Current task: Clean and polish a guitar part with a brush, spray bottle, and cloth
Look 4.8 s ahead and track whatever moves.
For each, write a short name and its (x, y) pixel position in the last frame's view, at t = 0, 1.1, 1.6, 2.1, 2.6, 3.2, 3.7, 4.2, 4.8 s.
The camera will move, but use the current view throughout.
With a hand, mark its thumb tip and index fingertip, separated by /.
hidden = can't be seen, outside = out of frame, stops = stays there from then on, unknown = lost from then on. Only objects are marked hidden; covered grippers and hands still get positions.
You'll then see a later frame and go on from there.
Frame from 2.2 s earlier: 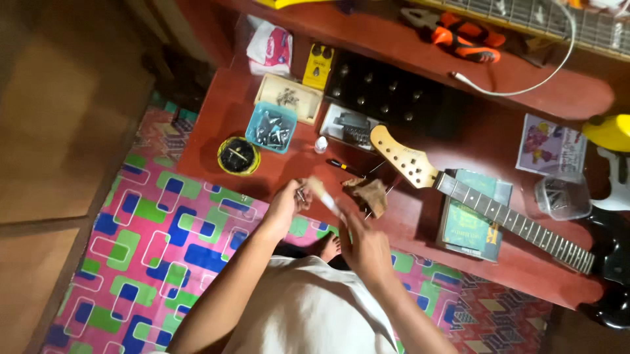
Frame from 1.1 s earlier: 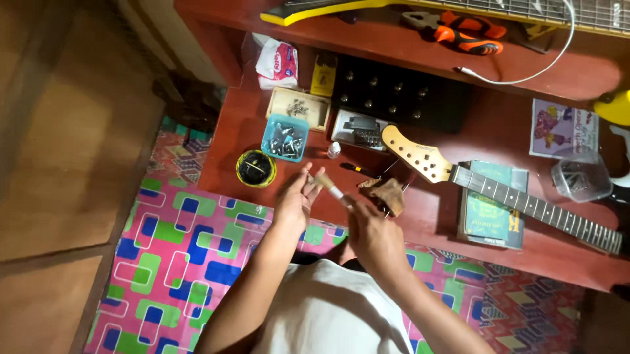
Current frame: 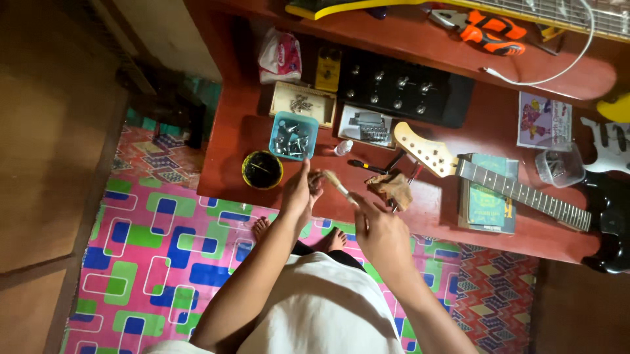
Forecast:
small white-handled paintbrush: (345, 194) (364, 193) (338, 188) (346, 192) (359, 195) (354, 186) (370, 188) (388, 194) (359, 209)
chrome tuning peg: (315, 181) hidden (297, 179) (295, 176) stops
chrome tuning peg: hidden hidden hidden hidden hidden (330, 161) (339, 162) (347, 189) (346, 189)
left hand: (308, 159)/(318, 170) (319, 185)/(323, 178) (303, 186)/(304, 182) (303, 158)/(310, 149) (304, 141)/(306, 141) (325, 161)/(325, 150) (337, 166)/(334, 150) (349, 185)/(348, 175) (347, 170)/(354, 170)
right hand: (358, 212)/(349, 199) (377, 203)/(368, 192) (346, 204)/(345, 192) (352, 207)/(352, 200) (363, 214)/(358, 208) (367, 211)/(360, 190) (379, 210)/(376, 194) (399, 215)/(392, 201) (374, 223)/(365, 215)

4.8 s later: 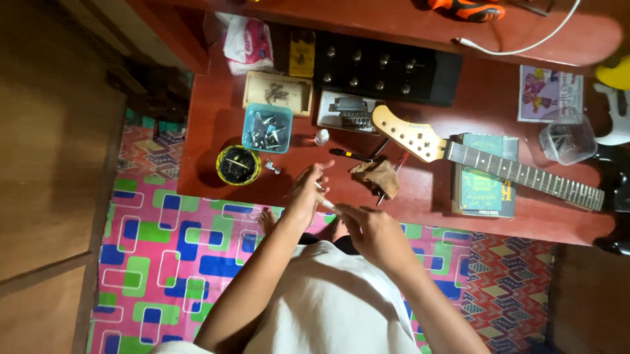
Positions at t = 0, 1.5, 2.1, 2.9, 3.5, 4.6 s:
small white-handled paintbrush: (329, 206) (332, 199) (358, 206) (330, 211) (334, 176) (325, 183)
chrome tuning peg: (321, 184) (306, 183) (336, 190) (303, 179) (299, 174) (304, 186)
left hand: (320, 164)/(328, 162) (303, 181)/(319, 162) (331, 203)/(324, 169) (300, 183)/(297, 164) (311, 169)/(311, 160) (296, 165)/(295, 166)
right hand: (344, 219)/(336, 211) (347, 218)/(339, 205) (381, 227)/(370, 218) (345, 222)/(348, 222) (338, 192)/(336, 182) (331, 197)/(329, 189)

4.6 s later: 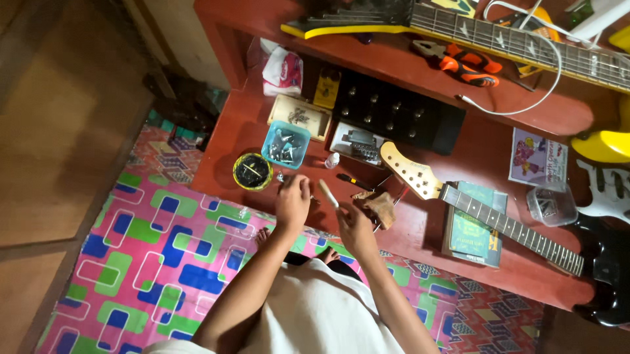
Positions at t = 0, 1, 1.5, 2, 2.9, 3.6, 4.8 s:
small white-handled paintbrush: (332, 199) (315, 174) (333, 204) (331, 209) (344, 213) (361, 200) (307, 208)
chrome tuning peg: (312, 198) (300, 184) stops
chrome tuning peg: hidden hidden hidden hidden (331, 186) (325, 210) (292, 191)
left hand: (307, 179)/(306, 180) (293, 198)/(300, 194) (297, 151)/(295, 155) (294, 141)/(291, 139) (329, 186)/(332, 176) (330, 194)/(332, 188) (291, 179)/(305, 171)
right hand: (335, 212)/(334, 205) (308, 192)/(314, 197) (328, 217)/(327, 220) (333, 231)/(329, 229) (367, 235)/(356, 217) (384, 215)/(370, 211) (329, 228)/(320, 208)

